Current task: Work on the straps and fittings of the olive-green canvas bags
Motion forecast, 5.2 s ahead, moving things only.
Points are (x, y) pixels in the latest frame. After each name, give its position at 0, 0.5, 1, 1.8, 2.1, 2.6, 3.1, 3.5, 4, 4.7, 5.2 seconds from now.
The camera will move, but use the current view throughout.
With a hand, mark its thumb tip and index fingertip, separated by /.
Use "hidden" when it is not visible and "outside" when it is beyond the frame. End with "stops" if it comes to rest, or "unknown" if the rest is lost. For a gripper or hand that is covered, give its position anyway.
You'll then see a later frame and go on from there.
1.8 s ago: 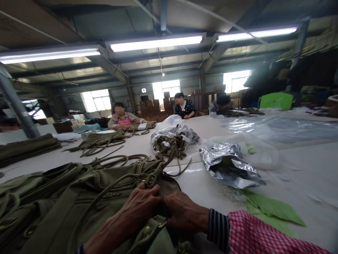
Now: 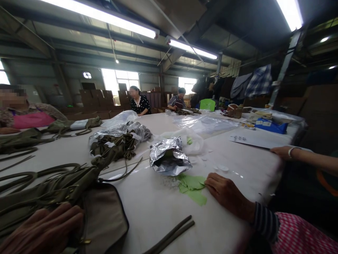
right hand: (207, 183)/(207, 190) (167, 185)/(167, 187) (79, 226)/(78, 228) (85, 225)/(81, 219) (154, 174)/(152, 177) (180, 184)/(183, 186) (174, 182)/(180, 186) (180, 188)/(190, 195) (188, 227)/(198, 230) (165, 190)/(174, 194) (114, 143)/(114, 145)

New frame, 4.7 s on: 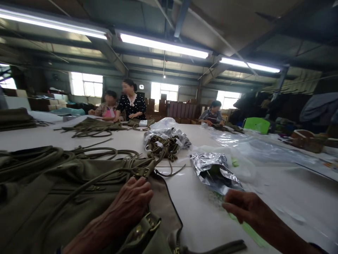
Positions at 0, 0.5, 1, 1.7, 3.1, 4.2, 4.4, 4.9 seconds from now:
olive-green canvas bag: (100, 208) (99, 192) (97, 204) (94, 228) (93, 223) (92, 225) (95, 222) (103, 206)
bundled olive strap with white label: hidden (164, 149) (161, 154) (197, 228) (196, 213) (196, 213) (196, 213) (198, 215)
left hand: (147, 195)/(148, 205) (154, 203)/(148, 205) unknown
right hand: (221, 204)/(230, 213) (165, 143)/(165, 145) (162, 149)/(159, 150) (214, 241)/outside (196, 169)/(196, 172) (189, 171)/(189, 173) (185, 174)/(179, 175) (177, 179)/(175, 179)

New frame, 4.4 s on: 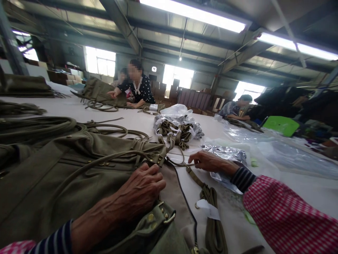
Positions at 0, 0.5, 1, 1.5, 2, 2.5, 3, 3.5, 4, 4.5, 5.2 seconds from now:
olive-green canvas bag: (103, 198) (111, 185) (119, 190) (110, 198) (118, 199) (126, 207) (121, 198) (116, 197) (114, 200) stops
bundled olive strap with white label: (211, 210) (212, 213) (226, 225) (211, 234) (211, 234) (212, 236) (210, 236) (207, 233) (206, 234) (204, 234) (191, 221)
left hand: (161, 190)/(157, 193) (151, 183)/(155, 190) (157, 188)/(151, 194) (158, 196)/(157, 199) (148, 194)/(158, 190) (160, 166)/(160, 170) (150, 159)/(148, 163) (149, 158)/(149, 161) (150, 160)/(150, 162) (149, 161)/(150, 162) (143, 162)/(145, 163)
right hand: (197, 165)/(190, 165) (188, 169)/(185, 168) (182, 175)/(181, 176) (169, 185)/(166, 184) (170, 187)/(166, 184) (170, 189)/(165, 184) (170, 186)/(167, 185) (165, 177)/(162, 175) (162, 176)/(161, 176) (161, 172)/(158, 172) (153, 169)/(151, 169)

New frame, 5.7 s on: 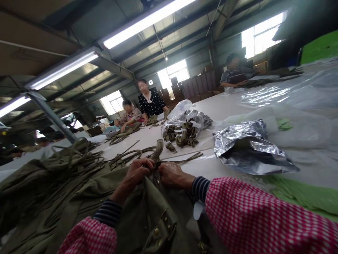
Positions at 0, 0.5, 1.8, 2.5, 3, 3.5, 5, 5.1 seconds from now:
olive-green canvas bag: (137, 215) (135, 212) (132, 235) (131, 230) (132, 232) stops
bundled olive strap with white label: (200, 212) (198, 209) (202, 213) (208, 217) (207, 223) (207, 222) hidden hidden
left hand: (147, 173)/(152, 171) (147, 176)/(154, 178) (156, 187)/(156, 181) (147, 178)/(147, 183) (148, 174)/(146, 180) (147, 175)/(147, 180) (151, 178)/(151, 178) (150, 178)/(151, 178)
right hand: (162, 179)/(160, 178) (159, 177)/(159, 178) (169, 177)/(166, 180) (168, 182)/(166, 185) (165, 182)/(162, 183) (165, 181)/(163, 181) (157, 182)/(157, 182) (157, 182)/(158, 182)

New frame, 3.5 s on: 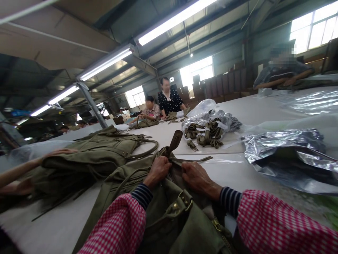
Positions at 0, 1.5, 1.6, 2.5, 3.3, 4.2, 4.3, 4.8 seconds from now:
olive-green canvas bag: (156, 212) (154, 211) (154, 211) (155, 206) (154, 204) (153, 207) (152, 207) (153, 201)
bundled olive strap with white label: (230, 224) hidden hidden (226, 223) (223, 223) (227, 224) (225, 223) hidden
left hand: (169, 165)/(169, 170) (172, 168)/(172, 169) (172, 169)/(172, 168) (170, 173)/(170, 173) (168, 168)/(169, 168) (170, 165)/(169, 169) (170, 166)/(170, 169) (171, 172)/(172, 169)
right hand: (186, 174)/(183, 174) (179, 173)/(178, 174) (179, 173)/(178, 174) (184, 171)/(183, 172) (187, 174)/(184, 174) (184, 173)/(181, 174) stops

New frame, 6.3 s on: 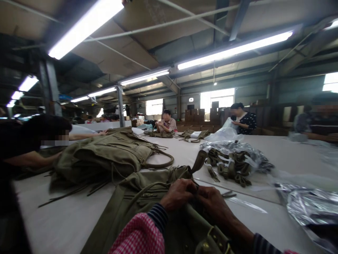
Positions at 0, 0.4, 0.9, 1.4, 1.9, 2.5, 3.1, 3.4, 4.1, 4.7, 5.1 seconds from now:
olive-green canvas bag: (166, 222) (166, 215) (167, 224) (166, 224) (166, 228) (166, 228) (168, 229) (168, 227) (168, 218) (173, 225) (180, 225)
bundled olive strap with white label: hidden hidden hidden outside outside outside outside outside outside outside (255, 231)
left hand: (191, 197)/(196, 192) (194, 197)/(196, 198) (199, 202)/(199, 204) (201, 203)/(201, 205) (202, 203)/(202, 204) (202, 199)/(201, 201) (202, 196)/(203, 199) (201, 196)/(203, 200) (203, 197)/(200, 202) (188, 227)/(203, 230) (193, 190)/(191, 200)
right hand: (197, 197)/(197, 202) (197, 196)/(199, 198) (191, 173)/(194, 180) (196, 172)/(197, 183) (213, 201)/(209, 194) (207, 188)/(210, 192) (201, 192)/(205, 198) (201, 193)/(204, 200) (200, 194)/(205, 199) (240, 250)/(230, 225) (237, 207)/(224, 193)

